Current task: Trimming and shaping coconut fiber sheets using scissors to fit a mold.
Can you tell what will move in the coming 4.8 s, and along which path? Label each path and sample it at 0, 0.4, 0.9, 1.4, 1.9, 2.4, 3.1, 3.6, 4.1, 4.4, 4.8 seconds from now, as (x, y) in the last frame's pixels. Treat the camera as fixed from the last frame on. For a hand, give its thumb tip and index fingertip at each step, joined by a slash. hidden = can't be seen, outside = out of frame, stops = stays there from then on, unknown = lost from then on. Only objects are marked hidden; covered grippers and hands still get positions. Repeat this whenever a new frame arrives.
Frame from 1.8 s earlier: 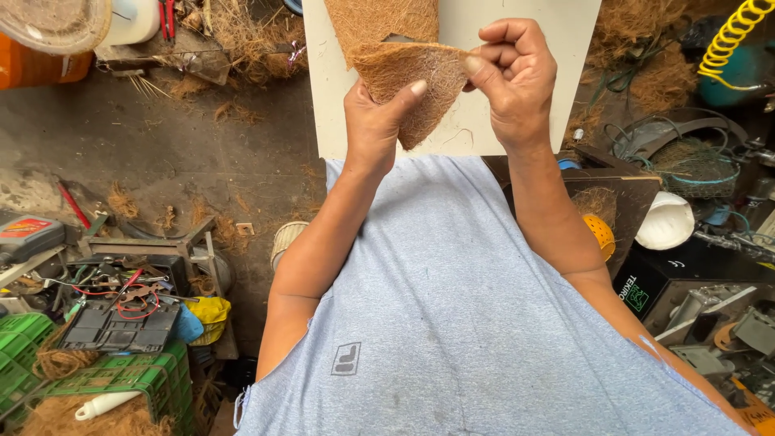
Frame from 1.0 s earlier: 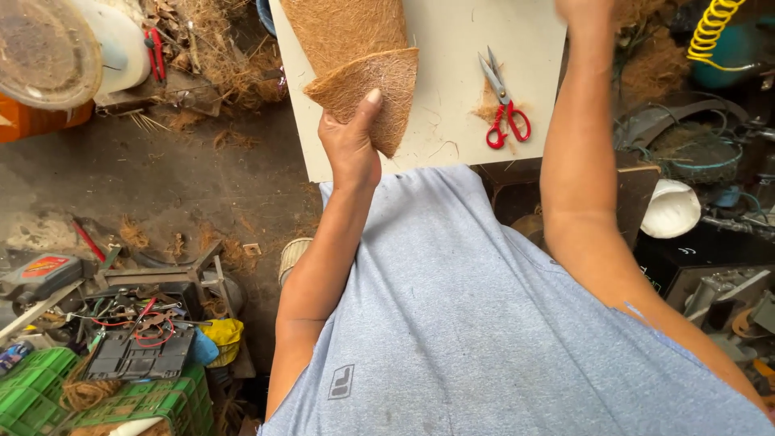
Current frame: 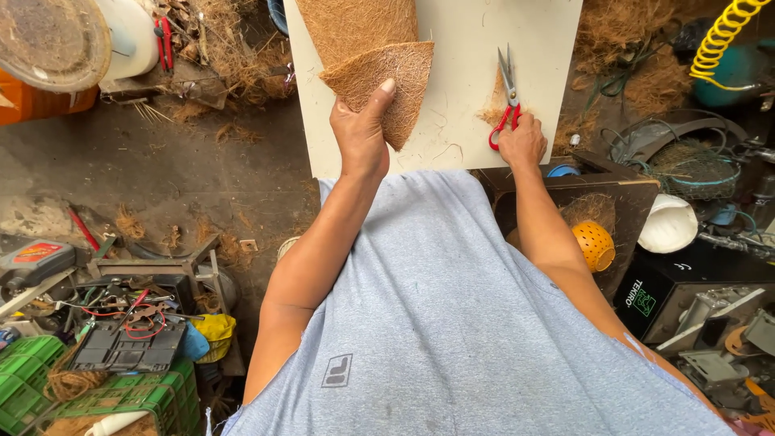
oval coconut fiber sheet: (385, 85) (380, 86) (379, 78) (377, 73) (382, 77) (384, 77) (384, 83) (385, 89) (383, 96) stops
red-handled scissors: (510, 101) (511, 101) (509, 99) (411, 111) (413, 111) (419, 109) (428, 110) (435, 116) (435, 126) (440, 125) (447, 126)
left hand: (390, 84)/(364, 65) (385, 85)/(359, 66) (383, 75)/(361, 60) (382, 74)/(357, 59) (388, 77)/(361, 61) (391, 77)/(363, 60) (392, 82)/(361, 61) (393, 85)/(367, 65) (390, 92)/(364, 69) (389, 96)/(368, 76) (387, 100)/(368, 82)
right hand: (507, 128)/(517, 121) (502, 129)/(516, 123) (499, 133)/(511, 125) (425, 150)/(429, 131) (422, 150)/(430, 131) (424, 148)/(434, 130) (434, 151)/(445, 133) (448, 158)/(453, 139) (454, 165)/(459, 144) (456, 167)/(462, 145) (460, 169)/(465, 147)

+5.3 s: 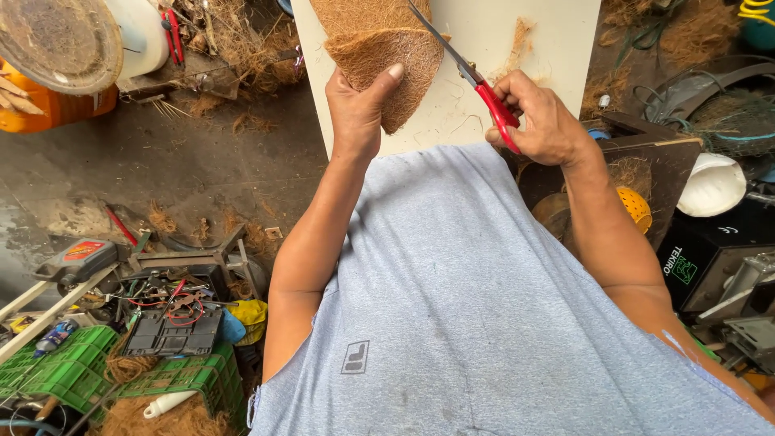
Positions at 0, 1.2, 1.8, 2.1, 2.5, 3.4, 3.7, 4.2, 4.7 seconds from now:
oval coconut fiber sheet: (392, 70) (398, 79) (393, 71) (396, 64) (390, 60) (381, 61) (399, 61) (428, 53) (429, 39)
red-handled scissors: (475, 79) (494, 82) (422, 121) (471, 72) (478, 77) (472, 84) (400, 156) stops
left hand: (400, 69)/(378, 49) (404, 77)/(386, 55) (401, 70)/(387, 42) (397, 70)/(359, 43) (368, 63)/(364, 38) (385, 67)/(360, 44) (398, 73)/(379, 51) (349, 80)/(346, 48) (381, 74)/(365, 64)
right hand: (488, 139)/(499, 108) (509, 127)/(511, 106) (474, 142)/(476, 126) (479, 97)/(502, 85) (490, 107)/(506, 95) (480, 95)/(488, 81) (417, 78)/(429, 55) (451, 68)/(454, 21) (462, 48)/(483, 27)

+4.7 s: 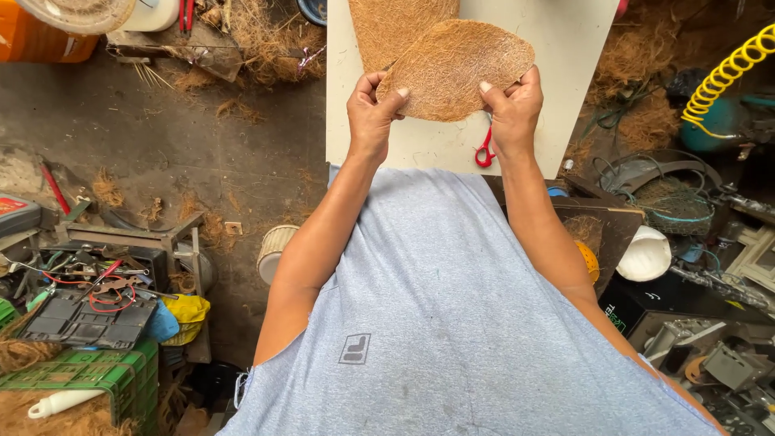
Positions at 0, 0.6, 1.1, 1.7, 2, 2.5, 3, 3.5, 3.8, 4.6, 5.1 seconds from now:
oval coconut fiber sheet: (455, 70) (540, 84) (523, 92) (576, 88) (520, 100) (462, 105) (444, 103) (433, 103) (427, 105) (432, 100) (436, 100)
coconut fiber tube: (395, 22) (411, 18) (396, 54) (416, 94) (413, 109) (385, 108) (378, 110) (413, 116) (418, 116) (415, 123) (415, 124)
left hand: (405, 90)/(391, 78) (366, 61)/(373, 23) (364, 87)/(327, 64) (394, 114)/(387, 71) (399, 131)/(373, 87) (365, 140)/(367, 88) (359, 117)/(369, 90) (383, 118)/(366, 93) (381, 119)/(366, 94) (366, 118)/(368, 83) (361, 118)/(367, 84)
right hand: (483, 85)/(505, 72) (574, 99)/(592, 64) (560, 103)/(566, 82) (615, 110)/(634, 63) (556, 122)/(572, 79) (491, 124)/(507, 96) (475, 115)/(491, 90) (464, 111)/(484, 110) (465, 114)/(471, 120) (472, 114)/(476, 98) (468, 122)/(477, 109)

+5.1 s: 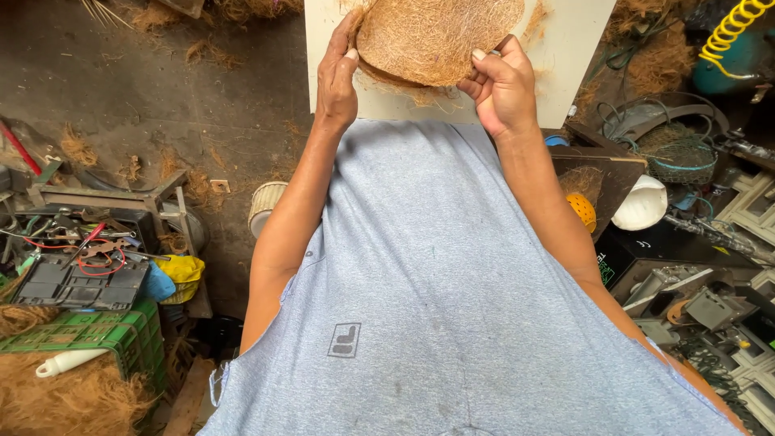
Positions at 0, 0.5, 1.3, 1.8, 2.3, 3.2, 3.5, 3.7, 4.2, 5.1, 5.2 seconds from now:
oval coconut fiber sheet: (438, 33) (433, 36) (431, 43) (437, 40) (440, 45) (444, 45) (443, 51) (445, 50) (445, 51) (429, 51) (424, 52)
coconut fiber tube: (414, 63) (413, 63) (416, 64) (421, 66) (426, 70) (432, 70) (433, 73) (434, 70) (433, 71) (427, 67) (423, 69)
left hand: (350, 57)/(356, 12) (349, 56)/(354, 13) (377, 52)/(350, 8) (395, 91)/(364, 15) (398, 89)/(374, 20) (378, 39)/(375, 13) (383, 32)/(381, 15) (383, 23)/(389, 14) (400, 25)/(391, 16) (394, 26)/(389, 17) (392, 27)/(389, 19)
right hand: (475, 59)/(485, 44) (471, 58)/(484, 48) (475, 54)/(483, 68) (464, 56)/(486, 32) (462, 63)/(483, 50) (488, 50)/(501, 57) (482, 62)/(503, 73) (484, 61)/(507, 74) (479, 63)/(499, 71) (435, 58)/(439, 18) (435, 58)/(438, 20)

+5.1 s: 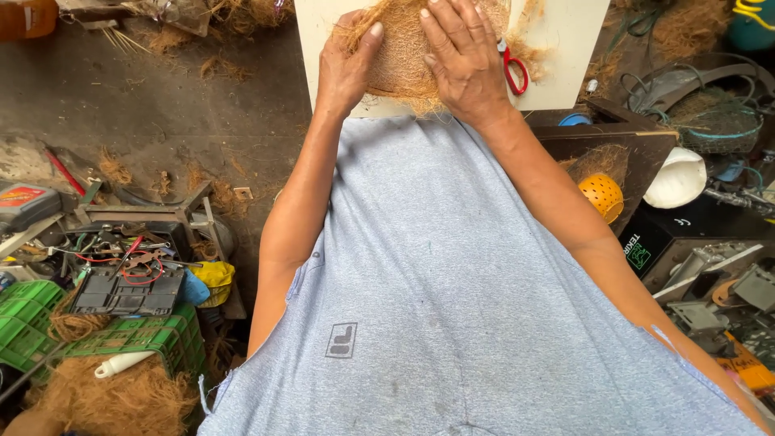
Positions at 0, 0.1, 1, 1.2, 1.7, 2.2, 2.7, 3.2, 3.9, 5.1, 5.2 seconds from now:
oval coconut fiber sheet: (418, 46) (413, 48) (412, 51) (413, 49) (435, 45) (428, 42) (431, 43) (416, 45) (408, 14) (396, 59) (395, 57)
coconut fiber tube: (418, 63) (413, 65) (415, 66) (416, 65) (430, 63) (423, 62) (426, 60) (417, 61) (407, 21) (397, 67) (396, 66)
left hand: (378, 27)/(376, 17) (377, 28)/(376, 18) (383, 7)/outside (383, 5)/outside (387, 5)/outside (368, 6)/(375, 11) (383, 14)/(381, 1) (366, 6)/(377, 22) (363, 59)/(356, 27) (373, 7)/outside (374, 10)/outside
right hand: (426, 52)/(424, 13) (425, 52)/(423, 15) (421, 64)/(424, 26) (425, 58)/(429, 25) (494, 24)/outside (501, 14)/(513, 5) (495, 17)/(510, 14) (436, 31)/(441, 22) outside (417, 15)/outside (413, 19)/outside

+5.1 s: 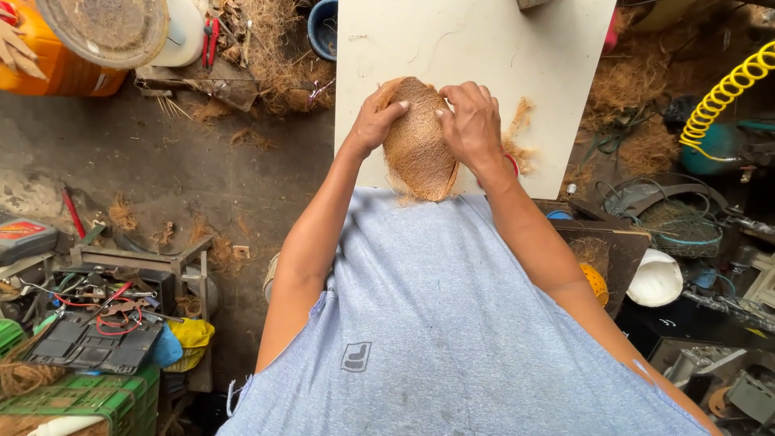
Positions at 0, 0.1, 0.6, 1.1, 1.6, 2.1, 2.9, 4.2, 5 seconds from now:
oval coconut fiber sheet: (420, 139) (420, 138) (418, 144) (417, 143) (435, 130) (460, 146) (465, 155) (463, 153) (470, 144)
coconut fiber tube: (420, 145) (420, 144) (418, 149) (418, 148) (435, 134) (459, 150) (461, 152) (461, 150) (469, 148)
left hand: (407, 101)/(412, 83) (406, 104)/(412, 85) (398, 103)/(410, 86) (396, 98)/(404, 90) (410, 110)/(407, 109) (417, 140)/(420, 117) (427, 157)/(430, 128) (415, 142)/(424, 131) (422, 126)/(416, 127)
right hand: (441, 109)/(442, 94) (438, 112)/(438, 92) (437, 99)/(426, 97) (435, 97)/(431, 92) (450, 108)/(443, 91) (479, 165)/(497, 138) (483, 142)/(507, 143) (483, 143)/(503, 142) (492, 148)/(519, 117)

